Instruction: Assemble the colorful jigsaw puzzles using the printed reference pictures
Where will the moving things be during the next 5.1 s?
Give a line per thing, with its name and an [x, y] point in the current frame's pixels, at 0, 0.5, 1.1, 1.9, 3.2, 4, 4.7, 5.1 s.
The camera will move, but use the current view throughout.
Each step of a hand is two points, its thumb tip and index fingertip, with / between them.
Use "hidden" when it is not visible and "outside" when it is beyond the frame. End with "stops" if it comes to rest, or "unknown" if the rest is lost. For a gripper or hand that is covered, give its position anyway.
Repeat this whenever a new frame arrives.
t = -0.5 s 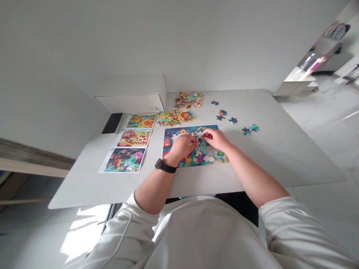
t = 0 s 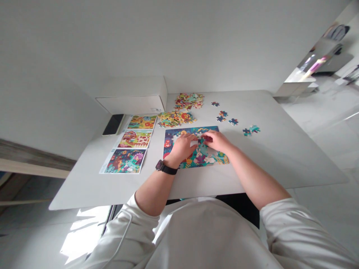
turquoise puzzle piece: [255, 129] [255, 129] [255, 129] [255, 129] [255, 129] [255, 129] [254, 129] [243, 118]
left hand: [196, 146]/[198, 142] [198, 150]/[202, 149] [199, 153]/[202, 149] [199, 153]/[202, 149] [200, 154]/[203, 148] [201, 153]/[204, 146] [202, 146]/[203, 140] [199, 139]/[201, 135]
right hand: [204, 142]/[200, 138] [204, 143]/[200, 139] [208, 143]/[205, 141] [206, 144]/[204, 143] [207, 144]/[204, 142] [219, 130]/[217, 127] [251, 131]/[256, 128] [246, 116]/[246, 115]

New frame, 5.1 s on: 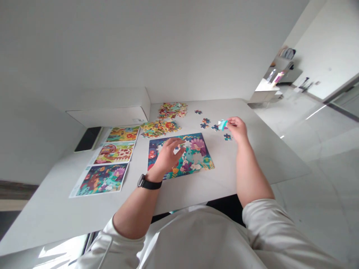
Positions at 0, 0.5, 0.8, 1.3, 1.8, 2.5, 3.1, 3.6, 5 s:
turquoise puzzle piece: [223, 125] [185, 145] [185, 143] [186, 143] [185, 145] [193, 150] [193, 154] stops
left hand: [184, 148]/[185, 143] [184, 146]/[182, 144] [183, 145]/[179, 145] [181, 142]/[178, 145] [184, 146]/[181, 149] [184, 150]/[184, 148] [186, 154]/[187, 152] [188, 158]/[190, 155] [191, 166]/[196, 160]
right hand: [226, 123]/[226, 121] [187, 145]/[186, 142] [187, 143]/[188, 140] [188, 142]/[191, 142] [187, 144]/[190, 143] [196, 152]/[195, 149] [196, 157]/[198, 154] [196, 159]/[199, 154] [200, 157]/[202, 154]

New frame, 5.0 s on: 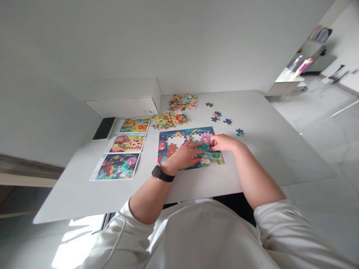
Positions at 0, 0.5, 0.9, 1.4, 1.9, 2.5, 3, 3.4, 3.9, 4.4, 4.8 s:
navy and teal puzzle piece: [240, 132] [240, 132] [240, 132] [240, 132] [218, 128] [191, 139] [181, 139] [183, 138] [186, 135] [193, 128] [194, 135]
left hand: [200, 159]/[205, 154] [199, 158]/[203, 155] [197, 149]/[199, 145] [191, 141]/[193, 138] [180, 131]/[179, 129] [189, 138]/[186, 139] [182, 134]/[179, 138] [183, 134]/[180, 138] [181, 132]/[180, 137] [183, 131]/[182, 133] [190, 144]/[191, 138]
right hand: [209, 151]/[212, 148] [209, 150]/[211, 147] [235, 127]/[233, 125] [239, 136]/[239, 131] [217, 127]/[223, 125] [193, 141]/[196, 137] [185, 136]/[188, 135] [187, 134]/[190, 136] [190, 132]/[193, 133] [197, 126]/[199, 127] [198, 133]/[198, 134]

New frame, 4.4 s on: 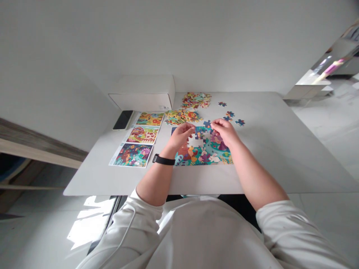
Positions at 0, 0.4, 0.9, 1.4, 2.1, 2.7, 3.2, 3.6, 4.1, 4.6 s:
navy and teal puzzle piece: [208, 124] [206, 132] [206, 134] [208, 134] [208, 135] [210, 131] stops
left hand: [196, 128]/[194, 130] [201, 141]/[203, 136] [202, 144]/[204, 139] [203, 146]/[207, 140] [206, 148]/[208, 141] [201, 156]/[204, 139] [194, 156]/[196, 136] [198, 145]/[198, 132] [184, 122]/[184, 122] [178, 119]/[179, 120]
right hand: [210, 124]/[211, 125] [209, 132]/[209, 132] [209, 133]/[208, 133] [215, 131]/[211, 131] [211, 136]/[208, 137] [206, 145]/[205, 135] [208, 149]/[207, 134] [212, 141]/[212, 133] [233, 115]/[234, 114] [230, 117]/[231, 116]

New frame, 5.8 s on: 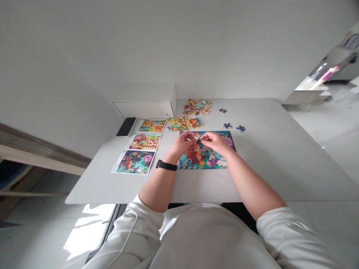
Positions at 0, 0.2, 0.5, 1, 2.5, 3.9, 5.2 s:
navy and orange puzzle piece: [198, 140] [198, 141] [200, 139] [200, 140] [199, 145] [207, 147] [207, 147]
left hand: [199, 140]/[195, 136] [199, 140]/[195, 138] [194, 134]/[190, 131] [200, 140]/[196, 141] [194, 149]/[195, 145] [195, 138]/[195, 140] [194, 136]/[195, 138]
right hand: [201, 142]/[201, 140] [201, 143]/[201, 141] [204, 139]/[203, 138] [202, 140]/[202, 138] [202, 147]/[201, 144] [247, 129]/[248, 128] [231, 133]/[238, 132]

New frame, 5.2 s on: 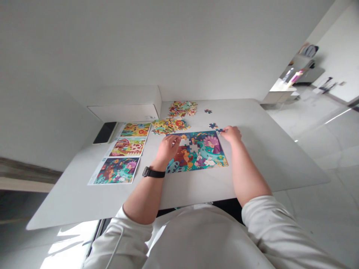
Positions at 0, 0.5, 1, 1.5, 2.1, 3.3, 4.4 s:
dark blue puzzle piece: [220, 131] [221, 125] [190, 138] [188, 140] [189, 140] [192, 143] [192, 144]
left hand: [180, 138]/[181, 140] [175, 132]/[177, 135] [189, 140]/[186, 141] [188, 139]/[183, 142] [189, 139]/[184, 144] [187, 151]/[190, 147] [192, 157]/[193, 155]
right hand: [217, 133]/[224, 131] [221, 125]/[224, 124] [192, 140]/[192, 136] [189, 142]/[191, 139] [191, 141]/[192, 139] [196, 147]/[196, 145] [196, 148]/[193, 146]

